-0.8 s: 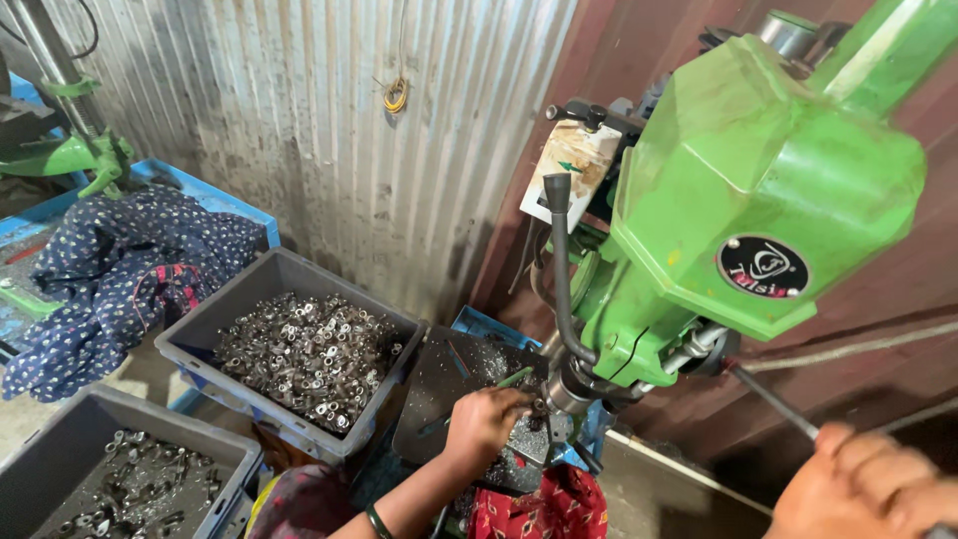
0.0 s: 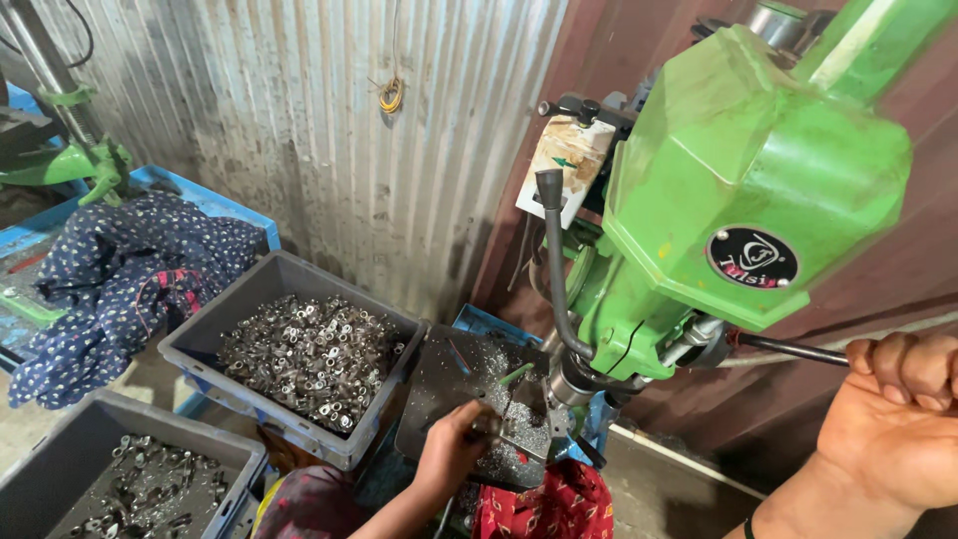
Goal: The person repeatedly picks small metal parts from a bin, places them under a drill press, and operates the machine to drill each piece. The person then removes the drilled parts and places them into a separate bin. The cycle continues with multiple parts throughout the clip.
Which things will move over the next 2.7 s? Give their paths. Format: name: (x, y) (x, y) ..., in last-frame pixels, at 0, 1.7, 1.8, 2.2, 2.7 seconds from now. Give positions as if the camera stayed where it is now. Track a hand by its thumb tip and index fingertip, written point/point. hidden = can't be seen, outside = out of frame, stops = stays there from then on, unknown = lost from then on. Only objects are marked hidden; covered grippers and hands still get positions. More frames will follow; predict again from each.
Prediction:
drill press feed lever: (795, 350) (746, 408) (750, 409) (756, 407) (791, 329)
left hand: (497, 445)/(494, 419) (529, 419)/(520, 395) (528, 423)/(522, 397) (525, 405)/(518, 397) (509, 402)/(508, 390)
right hand: outside/(941, 420) (811, 494)/(812, 524) (806, 490)/(807, 515) (854, 509)/(845, 524) outside/(938, 353)

